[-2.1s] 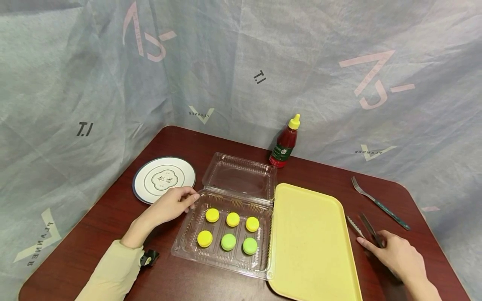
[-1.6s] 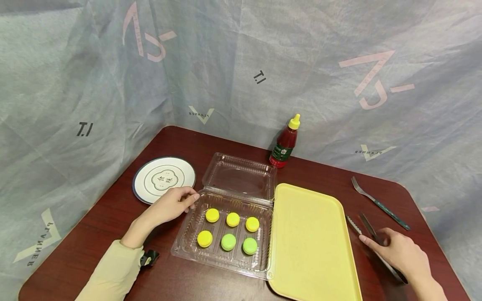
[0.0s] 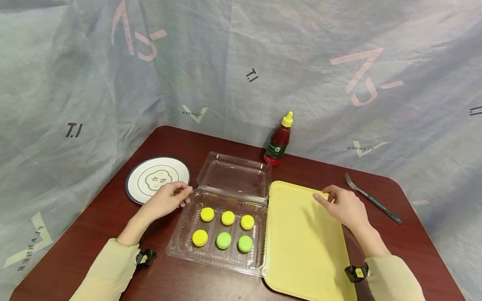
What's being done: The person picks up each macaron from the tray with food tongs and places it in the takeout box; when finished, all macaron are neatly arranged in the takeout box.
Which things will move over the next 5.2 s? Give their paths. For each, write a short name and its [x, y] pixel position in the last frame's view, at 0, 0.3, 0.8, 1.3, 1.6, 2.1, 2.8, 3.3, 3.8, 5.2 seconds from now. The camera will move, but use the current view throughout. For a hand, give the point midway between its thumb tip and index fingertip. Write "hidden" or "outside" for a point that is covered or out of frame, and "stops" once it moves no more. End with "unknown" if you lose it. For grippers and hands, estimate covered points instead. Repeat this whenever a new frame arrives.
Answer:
clear plastic takeout box: [225, 213] [225, 213] [225, 213] [225, 213] [226, 213] [226, 213] [226, 208] [227, 204] [227, 205] [223, 227]
left hand: [194, 192] [194, 185] [198, 169] [204, 168] [205, 169] [205, 169] [204, 163] [202, 160] [197, 164] [184, 206]
right hand: [321, 195] [307, 191] [287, 183] [275, 181] [272, 182] [271, 182] [275, 176] [278, 174] [280, 179] [277, 225]

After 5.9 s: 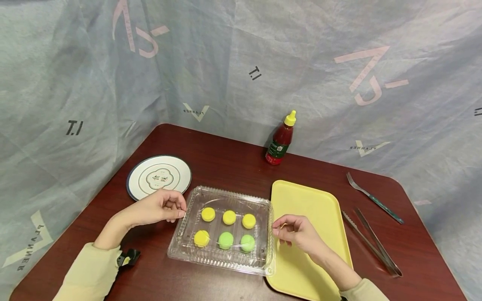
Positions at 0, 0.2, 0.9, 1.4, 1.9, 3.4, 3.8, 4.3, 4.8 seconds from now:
left hand: [187, 215] [187, 216] [186, 217] [183, 224] [181, 230] [177, 247] [174, 255] stops
right hand: [276, 232] [276, 232] [275, 235] [275, 241] [275, 246] [274, 265] [275, 272] stops

